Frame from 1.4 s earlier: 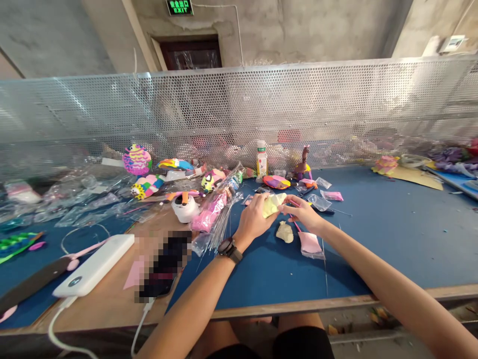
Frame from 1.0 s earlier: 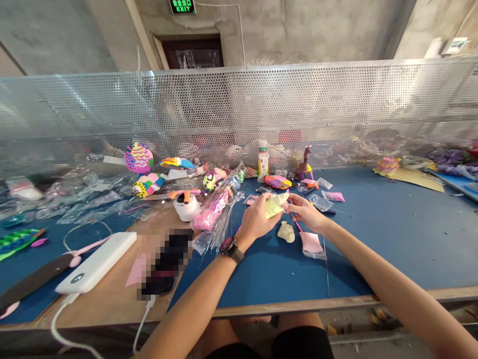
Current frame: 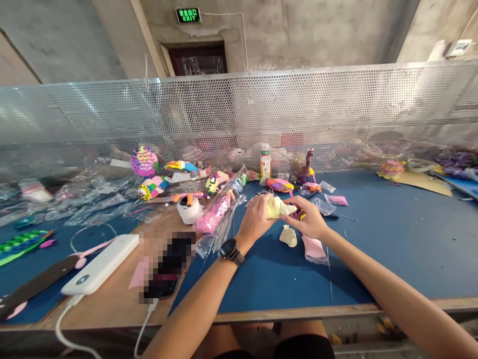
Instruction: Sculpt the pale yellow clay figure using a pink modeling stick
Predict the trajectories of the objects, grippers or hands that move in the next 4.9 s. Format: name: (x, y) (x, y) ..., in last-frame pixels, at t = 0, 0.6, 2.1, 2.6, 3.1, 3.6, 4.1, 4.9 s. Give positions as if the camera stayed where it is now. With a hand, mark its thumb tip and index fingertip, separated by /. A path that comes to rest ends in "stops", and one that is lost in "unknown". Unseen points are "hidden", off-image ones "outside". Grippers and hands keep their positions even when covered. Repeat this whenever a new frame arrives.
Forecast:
pale yellow clay figure: (279, 207) (279, 207) (263, 221) (266, 219) (268, 218) (270, 216) (270, 215) (271, 219)
pink modeling stick: (298, 214) (298, 222) (301, 222) (299, 231) (298, 229) (291, 228) (305, 218) (295, 213)
left hand: (280, 213)/(274, 197) (276, 212)/(278, 196) (256, 191)/(276, 213) unknown
right hand: (280, 216)/(282, 206) (292, 205)/(286, 204) (288, 212)/(275, 210) (277, 219)/(270, 213) (280, 217)/(272, 214) (282, 219)/(269, 218) (292, 208)/(286, 204) (281, 214)/(282, 216)

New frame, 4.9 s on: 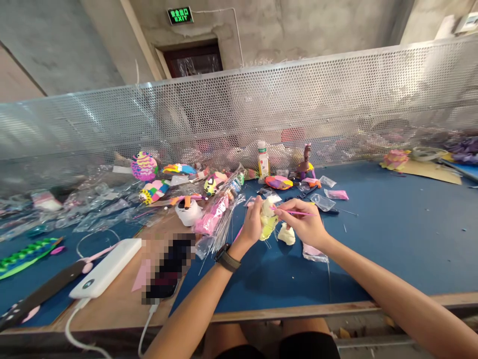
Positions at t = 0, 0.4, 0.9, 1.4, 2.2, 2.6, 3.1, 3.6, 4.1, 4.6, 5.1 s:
pale yellow clay figure: (267, 218) (265, 217) (266, 217) (266, 216) (265, 217) (266, 217) (267, 220) (266, 219) (266, 217) (264, 210) (263, 209)
left hand: (261, 192)/(275, 210) (254, 193)/(272, 208) (258, 193)/(273, 209) (257, 193)/(271, 210) (257, 193)/(271, 209) (254, 192)/(271, 207) (256, 192)/(272, 209) (256, 193)/(271, 209) (255, 193)/(271, 209) (250, 196)/(266, 207) (250, 196)/(266, 209)
right hand: (275, 213)/(278, 214) (272, 215)/(276, 217) (275, 211)/(275, 211) (275, 208)/(278, 214) (275, 213)/(280, 217) (277, 212)/(281, 217) (275, 214)/(282, 223) (277, 215)/(283, 222) (277, 212)/(280, 219) stops

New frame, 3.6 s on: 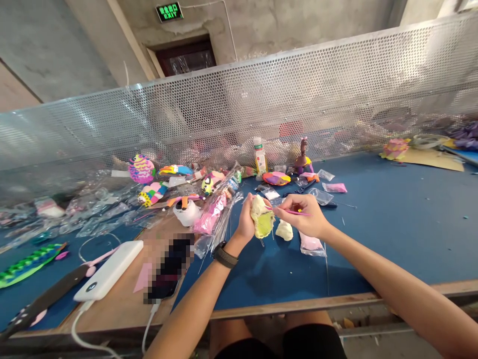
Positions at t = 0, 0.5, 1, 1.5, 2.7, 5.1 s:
pale yellow clay figure: (262, 216) (262, 214) (259, 207) (259, 206) (263, 215) hidden

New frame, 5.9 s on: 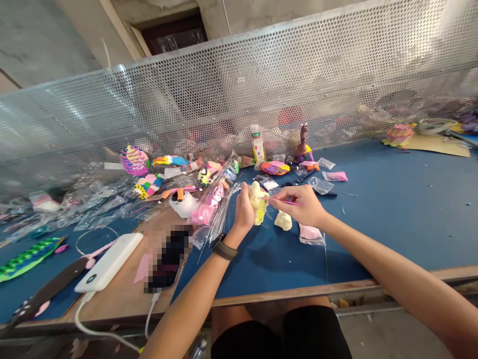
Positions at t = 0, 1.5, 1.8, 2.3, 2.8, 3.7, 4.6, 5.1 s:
pale yellow clay figure: (258, 202) (264, 207) (258, 204) (255, 211) (261, 210) (264, 208) stops
pink modeling stick: (284, 201) (289, 205) (287, 209) (284, 221) (284, 215) (286, 209) (289, 208) (287, 204)
left hand: (243, 181)/(263, 191) (261, 219)/(270, 201) (266, 220)/(261, 190) (261, 217)/(262, 199) (266, 218)/(262, 201) (271, 212)/(263, 202) (272, 215)/(261, 208) (273, 215)/(262, 207)
right hand: (269, 200)/(273, 206) (274, 207)/(273, 209) (270, 211)/(270, 212) (266, 220)/(264, 221) (269, 222)/(273, 214) (270, 207)/(277, 209) (270, 210)/(274, 205) (269, 209)/(278, 209)

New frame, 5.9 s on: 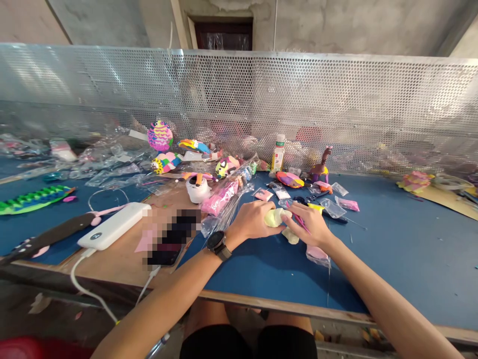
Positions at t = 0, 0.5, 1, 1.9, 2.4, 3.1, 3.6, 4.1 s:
pale yellow clay figure: (276, 217) (277, 218) (276, 213) (275, 214) (275, 212) (272, 207) stops
left hand: (284, 226)/(273, 215) (282, 232)/(275, 215) (283, 225)/(277, 202) (277, 223)/(278, 205) (282, 223)/(277, 202) (281, 215)/(274, 201) stops
right hand: (283, 216)/(291, 224) (282, 220)/(285, 217) (282, 221)/(281, 212) (282, 221)/(282, 212) (296, 211)/(286, 206) (285, 216)/(283, 217) stops

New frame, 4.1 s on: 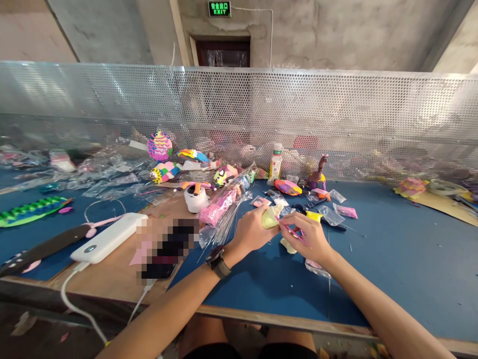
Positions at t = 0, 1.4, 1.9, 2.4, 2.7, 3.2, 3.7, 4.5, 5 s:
pale yellow clay figure: (270, 216) (268, 220) (260, 221) (255, 226) (257, 227) (265, 225) stops
pink modeling stick: (293, 231) (304, 220) (294, 225) (285, 236) (287, 247) (289, 250) (289, 250) (288, 251) (290, 242)
left hand: (281, 225)/(274, 207) (277, 233)/(275, 215) (265, 233)/(268, 214) (252, 243)/(261, 229) (264, 242)/(263, 227) (275, 239)/(270, 226) stops
right hand: (284, 228)/(279, 228) (295, 215)/(292, 214) (283, 221)/(278, 221) (276, 236)/(268, 232) (274, 241)/(267, 237) (274, 242)/(270, 244) (273, 241)/(270, 243) (275, 240)/(272, 244) (279, 238)/(275, 240)

